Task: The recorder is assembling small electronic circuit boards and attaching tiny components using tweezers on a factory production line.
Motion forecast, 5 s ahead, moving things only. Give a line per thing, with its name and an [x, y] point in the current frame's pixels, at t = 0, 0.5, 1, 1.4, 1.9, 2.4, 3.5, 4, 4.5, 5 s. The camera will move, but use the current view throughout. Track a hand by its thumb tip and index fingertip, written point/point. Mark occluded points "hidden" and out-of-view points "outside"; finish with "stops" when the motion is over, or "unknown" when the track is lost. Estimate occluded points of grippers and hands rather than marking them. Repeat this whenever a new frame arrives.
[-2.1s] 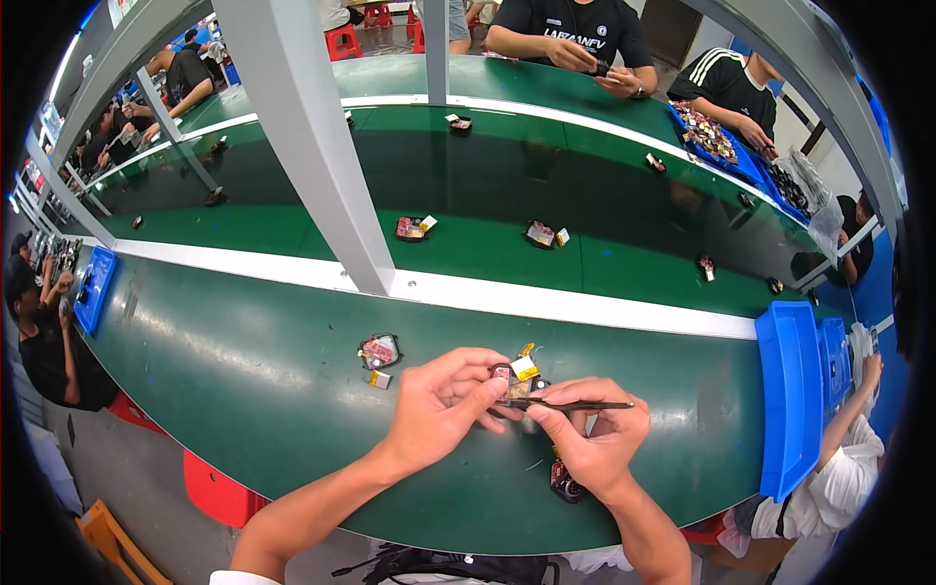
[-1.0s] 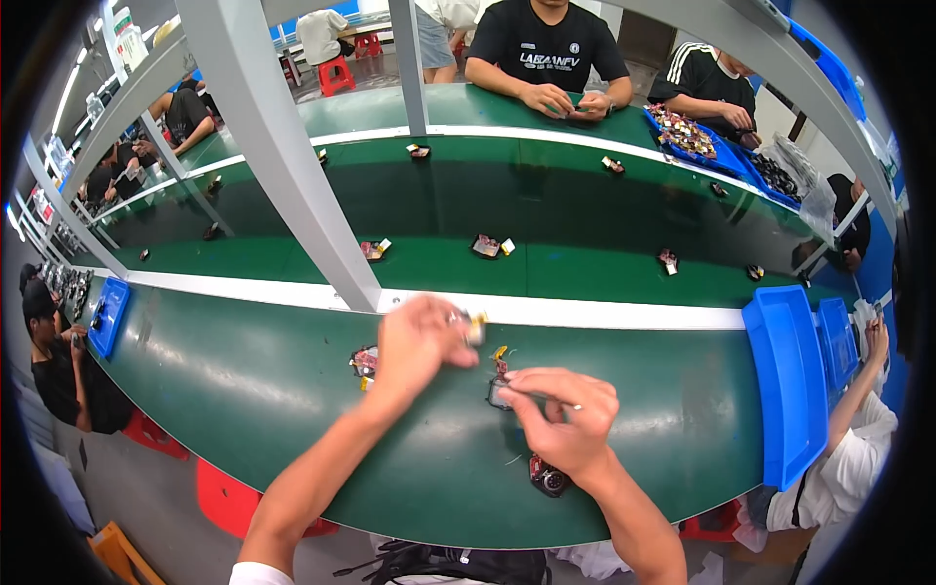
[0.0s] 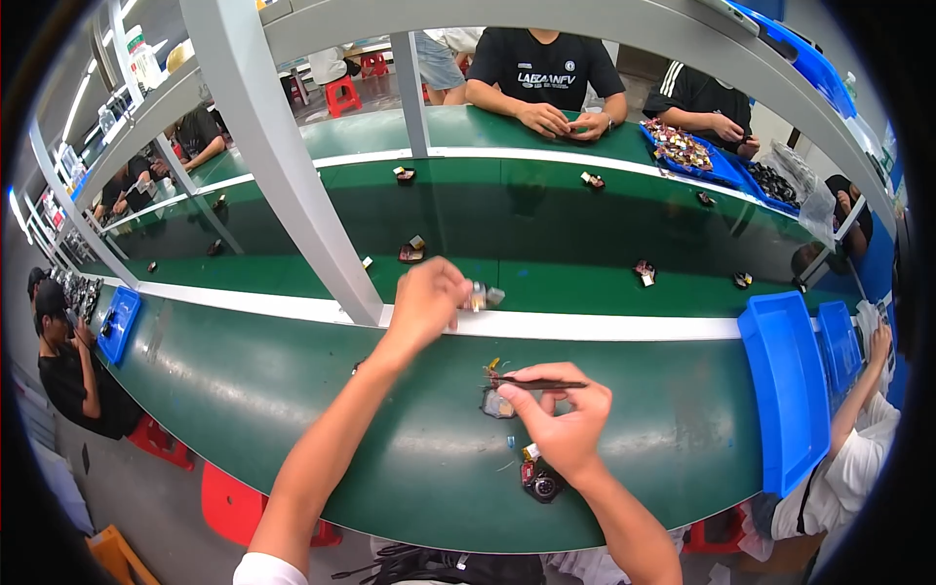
black tweezers: [541, 383] [534, 394] [546, 390] [553, 389] [571, 396] [583, 413] [596, 417] [598, 425] [587, 428] [595, 409]
black watch case with circuit board and battery: [480, 297] [476, 385] [480, 380] [494, 382] [509, 390] [521, 386] [544, 388] [548, 390] [547, 378] [454, 269]
left hand: [466, 286]/[462, 290] [468, 380]/[469, 372] [478, 382]/[478, 371] [491, 389]/[491, 375] [500, 388]/[510, 377] [511, 388]/[519, 368] [527, 387]/[535, 373] [530, 389]/[538, 376] [529, 370]/[529, 364] [532, 238]/[526, 231]
right hand: [510, 386]/[520, 377] [507, 401]/[519, 393] [519, 397]/[531, 387] [527, 393]/[536, 385] [537, 401]/[549, 395] [544, 411]/[557, 408] [560, 417]/[569, 411] [565, 420]/[569, 417] [559, 414]/[561, 413] [569, 397]/[580, 394]

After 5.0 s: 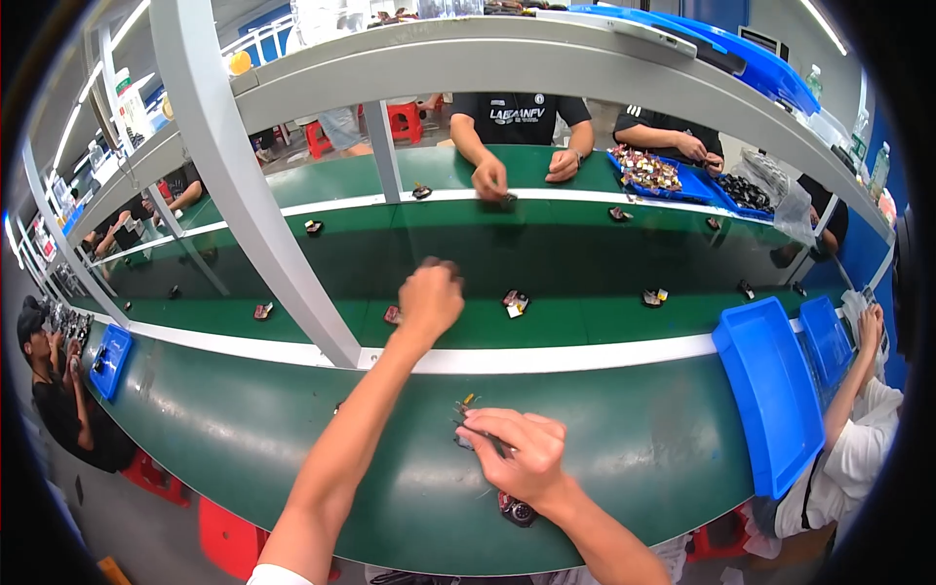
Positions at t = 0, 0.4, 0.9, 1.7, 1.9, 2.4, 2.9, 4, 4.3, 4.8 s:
black tweezers: [494, 439] [490, 439] [522, 404] [508, 419] [509, 419] [506, 417] [510, 418] [513, 436] stops
black watch case with circuit board and battery: [515, 303] [507, 306] [438, 406] [430, 418] [434, 419] [434, 419] [430, 419] [427, 419] [423, 418] [419, 415]
left hand: [455, 279]/[450, 273] [505, 294]/[499, 294] [442, 398]/[444, 393] [449, 423]/[451, 412] [452, 425]/[454, 411] [451, 428]/[454, 410] [451, 427]/[454, 411] [444, 420]/[460, 413] stops
right hand: [470, 427]/[475, 424] [465, 431]/[472, 426] [494, 410]/[506, 404] [482, 432]/[492, 422] [485, 428]/[493, 420] [485, 425]/[494, 415] [484, 428]/[492, 419] [475, 441]/[485, 437] stops

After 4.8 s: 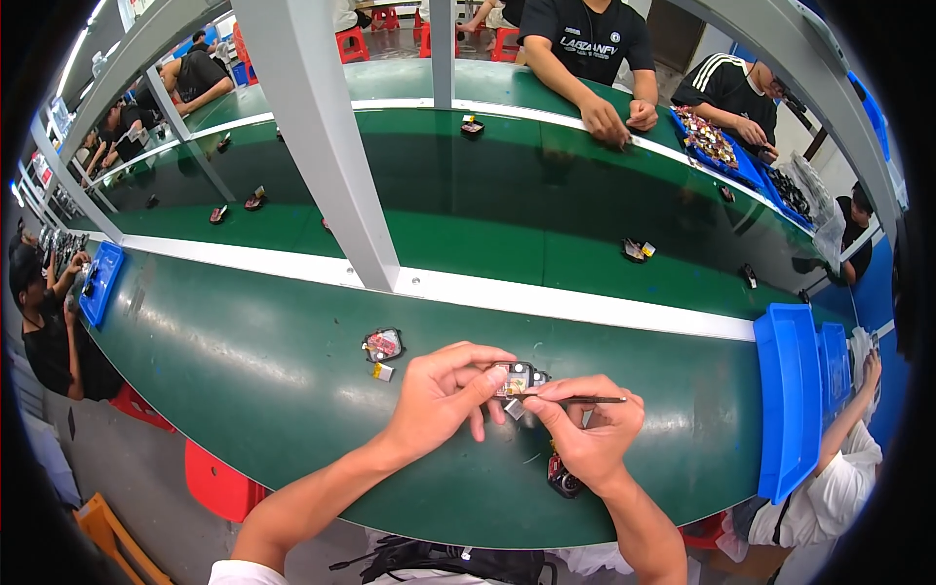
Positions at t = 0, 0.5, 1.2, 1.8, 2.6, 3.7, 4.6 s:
black tweezers: [573, 399] [574, 391] [567, 411] [565, 384] [599, 356] [626, 344] [577, 374]
black watch case with circuit board and battery: [512, 380] [509, 378] [506, 378] [536, 327] [504, 238] stops
black watch case with circuit board and battery: [538, 379] [538, 379] [538, 379] [538, 379] [544, 392] [530, 369] [529, 355]
left hand: [499, 372]/[513, 360] [502, 378]/[511, 360] [502, 377]/[510, 359] [501, 306]/[502, 301] [530, 394]/[501, 378] [510, 387]/[508, 343] [507, 374]/[517, 331]
right hand: [533, 398]/[547, 394] [536, 396]/[552, 384] [530, 405]/[540, 400] [555, 375]/[561, 373] [577, 351]/[591, 343] [601, 342]/[601, 335] [541, 376]/[538, 404]

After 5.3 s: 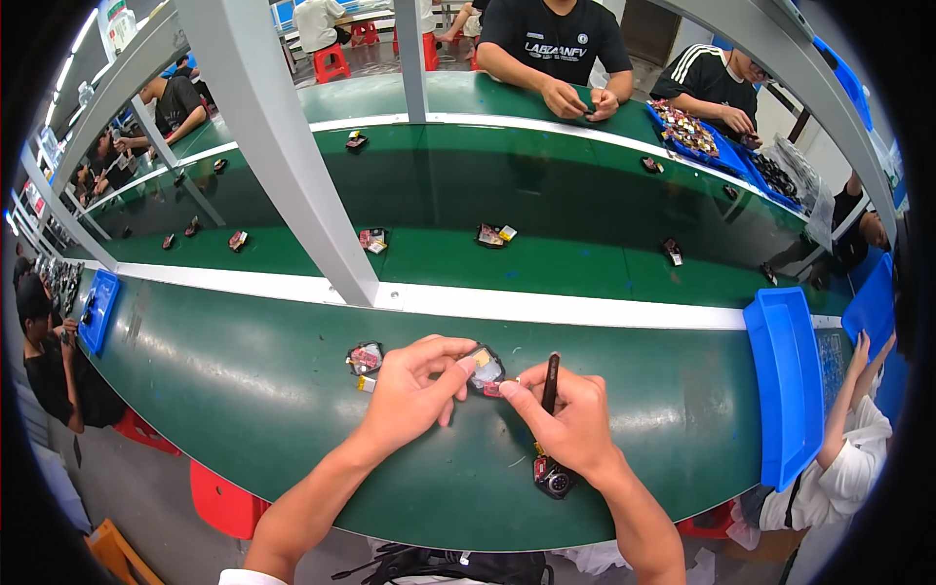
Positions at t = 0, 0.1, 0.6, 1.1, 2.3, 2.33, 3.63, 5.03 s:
black tweezers: [550, 390] [538, 385] [533, 403] [558, 379] [556, 390] [555, 390] [538, 393] [551, 360]
left hand: [473, 376]/[479, 350] [469, 367]/[473, 346] [473, 377]/[477, 366] [486, 381]/[493, 349] [490, 382]/[499, 347] [490, 382]/[499, 348] [480, 384]/[493, 364] [467, 368]/[480, 344]
right hand: [507, 386]/[520, 391] [499, 390]/[512, 399] [499, 390]/[513, 399] [515, 376]/[513, 385] [508, 385]/[509, 395] [508, 385]/[509, 396] [488, 399]/[493, 407] [538, 369]/[534, 350]

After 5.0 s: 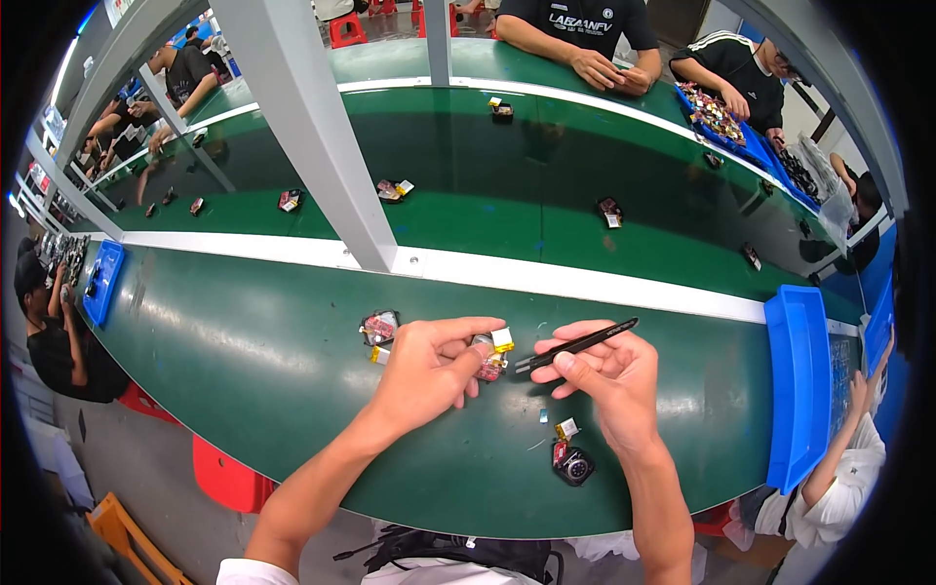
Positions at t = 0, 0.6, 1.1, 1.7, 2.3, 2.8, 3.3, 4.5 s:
black tweezers: [576, 345] [573, 352] [569, 353] [582, 351] [586, 359] [588, 371] [582, 375] [555, 419]
black watch case with circuit board and battery: [487, 357] [494, 371] [499, 377] [511, 369] [512, 364] [513, 361] [507, 360] [491, 358]
left hand: [485, 347]/[500, 322] [491, 362]/[513, 341] [495, 369]/[515, 351] [509, 360]/[525, 334] [504, 360]/[524, 335] [505, 349]/[530, 334] [504, 363]/[525, 336] [499, 368]/[507, 341]
right hand: [562, 354]/[558, 332] [548, 370]/[552, 352] [543, 375]/[546, 360] [554, 370]/[560, 352] [549, 371]/[558, 360] [547, 376]/[556, 366] [541, 380]/[553, 368] [536, 400]/[519, 397]

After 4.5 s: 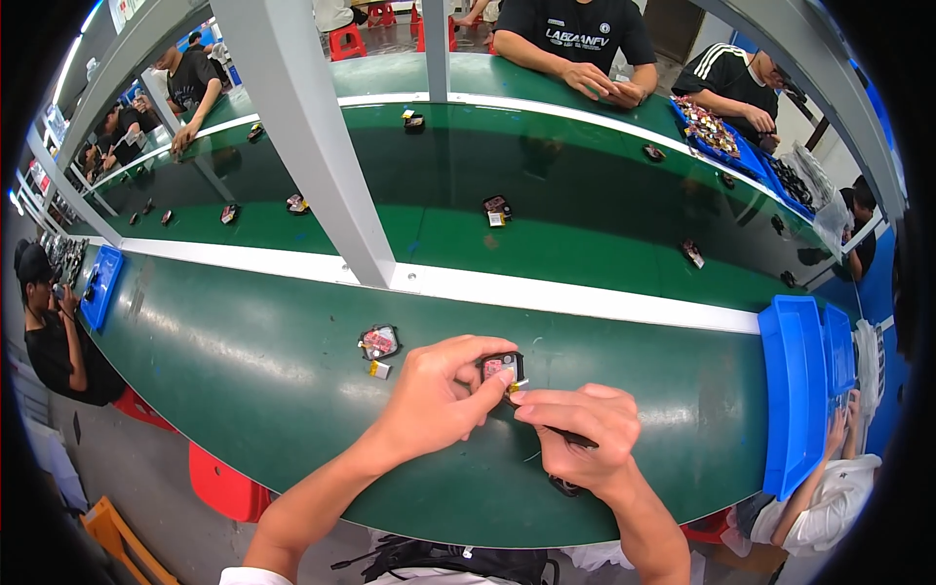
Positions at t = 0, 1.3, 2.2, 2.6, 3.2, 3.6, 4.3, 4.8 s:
black tweezers: [563, 429] [583, 359] [585, 357] [566, 391] [560, 415] [549, 406] [599, 361] [602, 364]
black watch case with circuit board and battery: [500, 371] [506, 368] [507, 371] [500, 364] [500, 377] [494, 369] [506, 239] [458, 227]
left hand: [508, 382]/[515, 355] [504, 385]/[516, 346] [503, 382]/[516, 349] [496, 372]/[508, 344] [499, 375]/[513, 356] [497, 365]/[504, 348] [532, 269]/[517, 244] [221, 208]/[220, 216]
right hand: [544, 411]/[530, 409] [559, 368]/[565, 354] [562, 366]/[569, 351] [535, 392]/[545, 383] [532, 403]/[530, 405] [531, 396]/[524, 400] [573, 364]/[586, 352] [578, 367]/[595, 353]

